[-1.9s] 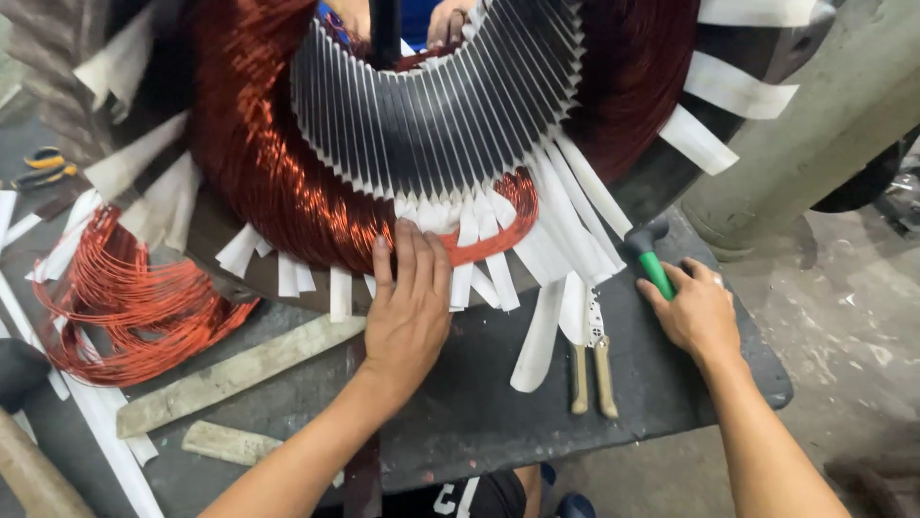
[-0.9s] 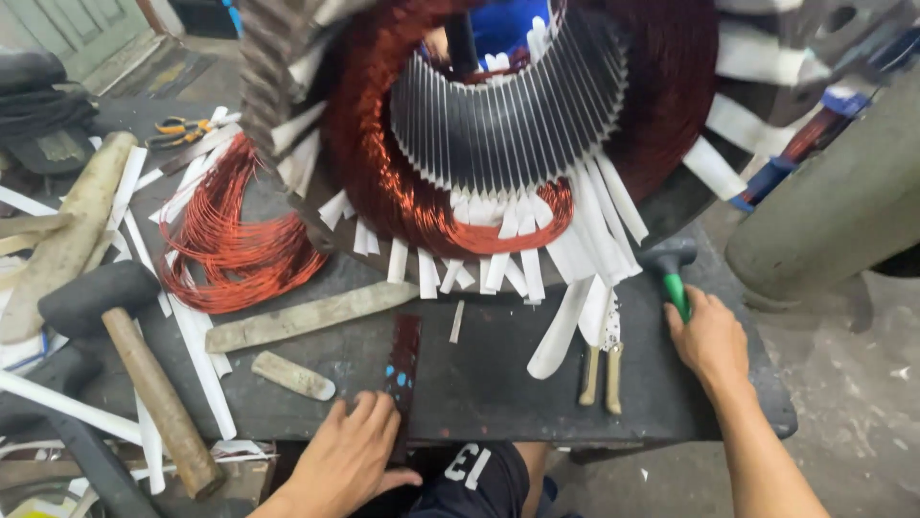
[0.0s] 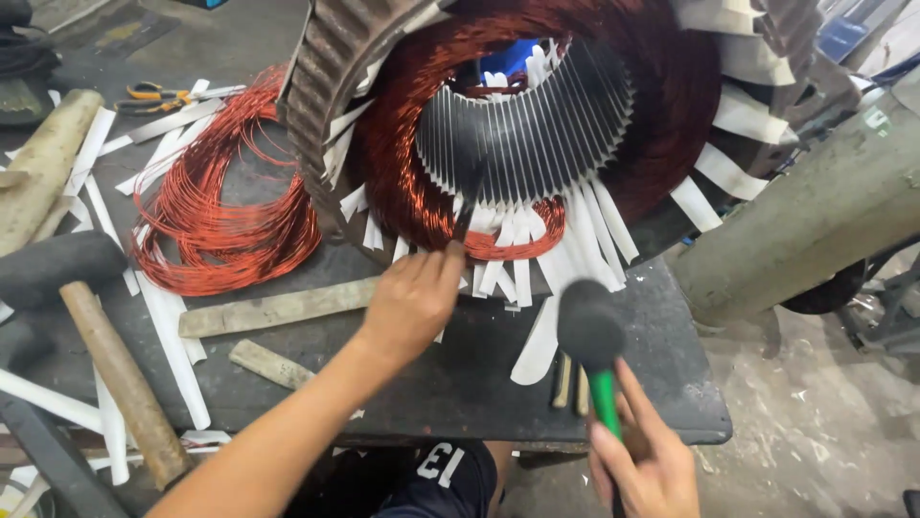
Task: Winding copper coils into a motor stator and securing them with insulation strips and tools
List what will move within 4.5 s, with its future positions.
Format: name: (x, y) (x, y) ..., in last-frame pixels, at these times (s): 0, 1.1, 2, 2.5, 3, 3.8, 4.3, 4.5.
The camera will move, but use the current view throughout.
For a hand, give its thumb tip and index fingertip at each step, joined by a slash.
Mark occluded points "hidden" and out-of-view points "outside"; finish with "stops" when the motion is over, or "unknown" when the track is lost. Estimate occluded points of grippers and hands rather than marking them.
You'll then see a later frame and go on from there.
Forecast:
black rubber mallet with green neck: (605, 403) (570, 200) (563, 196) (552, 218) (546, 201) (525, 241) (519, 233) (561, 200)
dark red flat tamping strip: (469, 204) (481, 184) (471, 173) (464, 184) (463, 185) (466, 191) (468, 193) (468, 181)
left hand: (447, 255)/(453, 247) (481, 261)/(483, 248) (490, 218)/(491, 214) (450, 248)/(461, 242) (461, 243)/(463, 240) (459, 239)/(459, 238) stops
right hand: (596, 427)/(621, 357) (571, 203)/(575, 160) (564, 199)/(569, 158) (544, 230)/(558, 181) (537, 208)/(535, 152) (517, 236)/(511, 200) (506, 231)/(509, 192) (554, 197)/(559, 160)

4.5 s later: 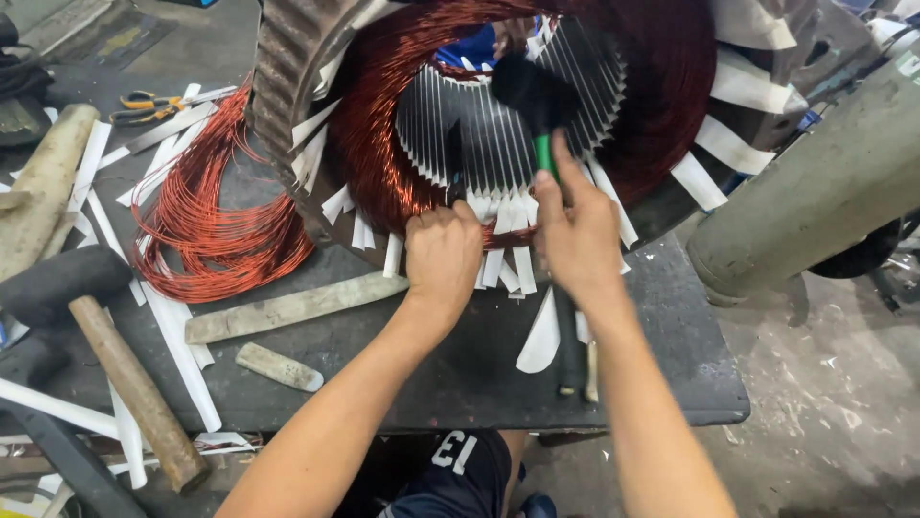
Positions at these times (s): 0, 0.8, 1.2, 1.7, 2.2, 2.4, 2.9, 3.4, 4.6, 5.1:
black rubber mallet with green neck: (549, 184) (510, 267) (505, 252) (520, 235) (526, 211) (539, 216) (562, 208) (550, 180) (522, 197) (527, 172)
dark red flat tamping strip: (456, 170) (343, 308) (290, 372) (289, 391) (282, 362) (283, 359) (433, 302) (446, 191) (447, 197) (443, 200)
left hand: (454, 222)/(455, 228) (305, 431)/(303, 433) (277, 436)/(253, 460) (280, 438)/(263, 448) (273, 431)/(254, 448) (276, 429)/(256, 447) (435, 349)/(425, 366) (453, 239)/(452, 238) (454, 237)/(453, 244) (458, 237)/(463, 248)
right hand: (543, 181)/(547, 142) (502, 261)/(506, 213) (494, 264)/(503, 214) (518, 264)/(515, 192) (519, 221)/(519, 163) (523, 221)/(524, 166) (550, 194)/(556, 149) (546, 160)/(539, 144) (517, 194)/(502, 158) (523, 180)/(523, 130)

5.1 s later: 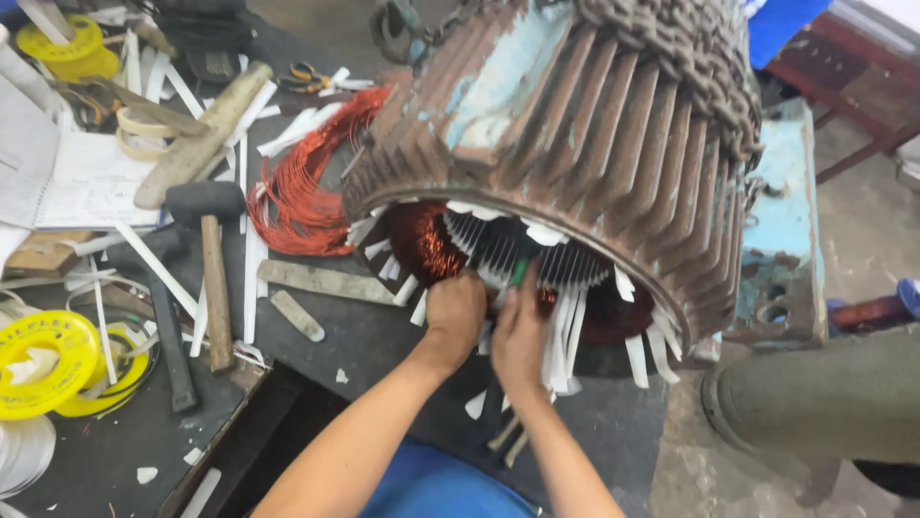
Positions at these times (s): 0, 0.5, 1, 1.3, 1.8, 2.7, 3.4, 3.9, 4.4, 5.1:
black rubber mallet with green neck: (515, 291) (501, 292) (543, 287) (510, 278) (534, 271) (528, 296) (529, 315) (503, 303) (524, 303) (498, 300)
dark red flat tamping strip: (471, 259) hidden hidden hidden hidden hidden (474, 278) (474, 262) stops
left hand: (469, 293)/(469, 301) (467, 294)/(467, 303) (474, 277)/(466, 276) (479, 270)/(472, 268) (493, 256)/(489, 250) (463, 293)/(457, 289) (461, 330)/(455, 321) (465, 294)/(459, 289) stops
right hand: (508, 295)/(528, 259) (494, 295)/(504, 259) (541, 271)/(546, 255) (507, 270)/(504, 266) (544, 256)/(550, 246) (522, 308)/(541, 272) (530, 309)/(533, 281) (503, 297)/(509, 272) (524, 300)/(528, 272) (494, 303)/(505, 273)

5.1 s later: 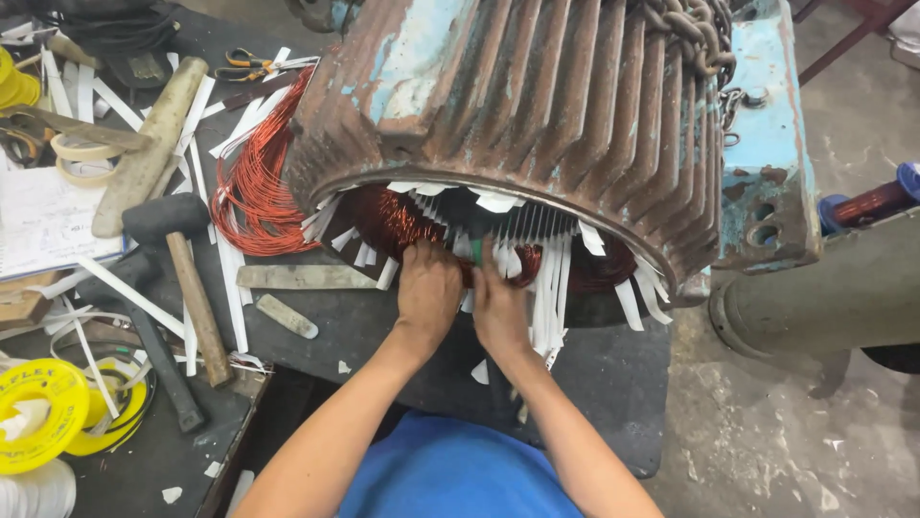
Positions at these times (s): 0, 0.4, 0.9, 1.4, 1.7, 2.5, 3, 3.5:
black rubber mallet with green neck: (480, 270) (513, 263) (513, 264) (504, 262) (507, 265) (486, 265) (506, 268) (514, 264)
right hand: (477, 274)/(483, 241) (511, 259)/(510, 231) (513, 268)/(514, 234) (506, 271)/(519, 235) (509, 261)/(509, 232) (487, 266)/(486, 238) (508, 266)/(506, 237) (513, 266)/(518, 233)

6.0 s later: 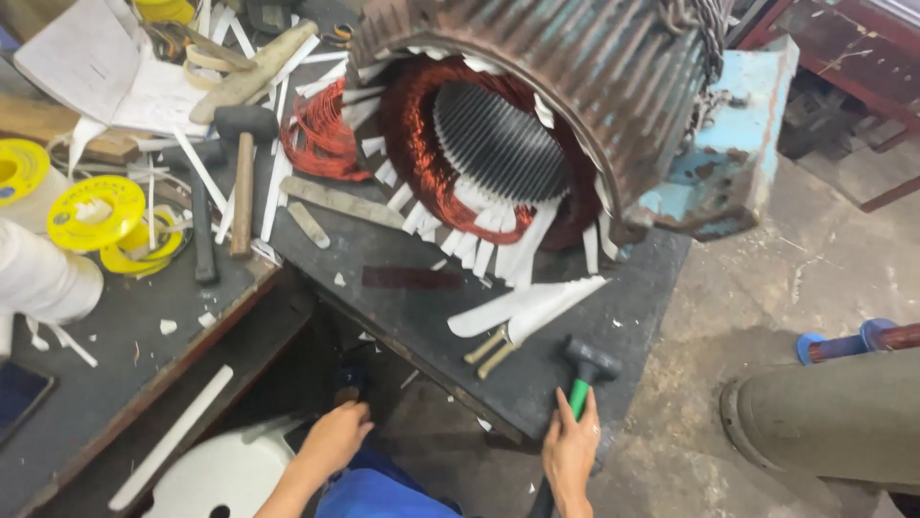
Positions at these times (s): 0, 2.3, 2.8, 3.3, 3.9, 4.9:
black rubber mallet with green neck: (578, 400) (569, 370) stops

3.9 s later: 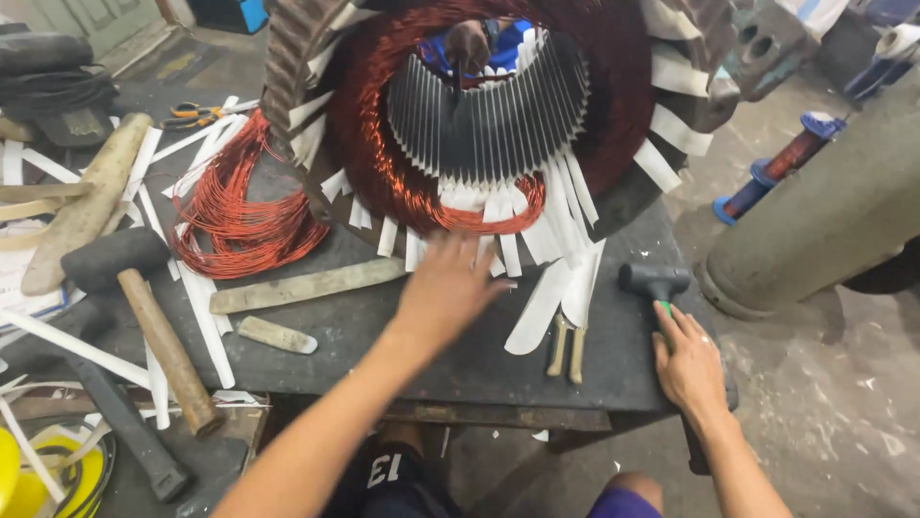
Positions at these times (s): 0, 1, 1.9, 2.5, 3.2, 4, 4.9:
left hand: (504, 294)/(493, 254) (447, 240)/(457, 208) (457, 237)/(461, 210) (452, 239)/(458, 210) (454, 243)/(461, 210) (451, 241)/(459, 209) (455, 250)/(461, 206)

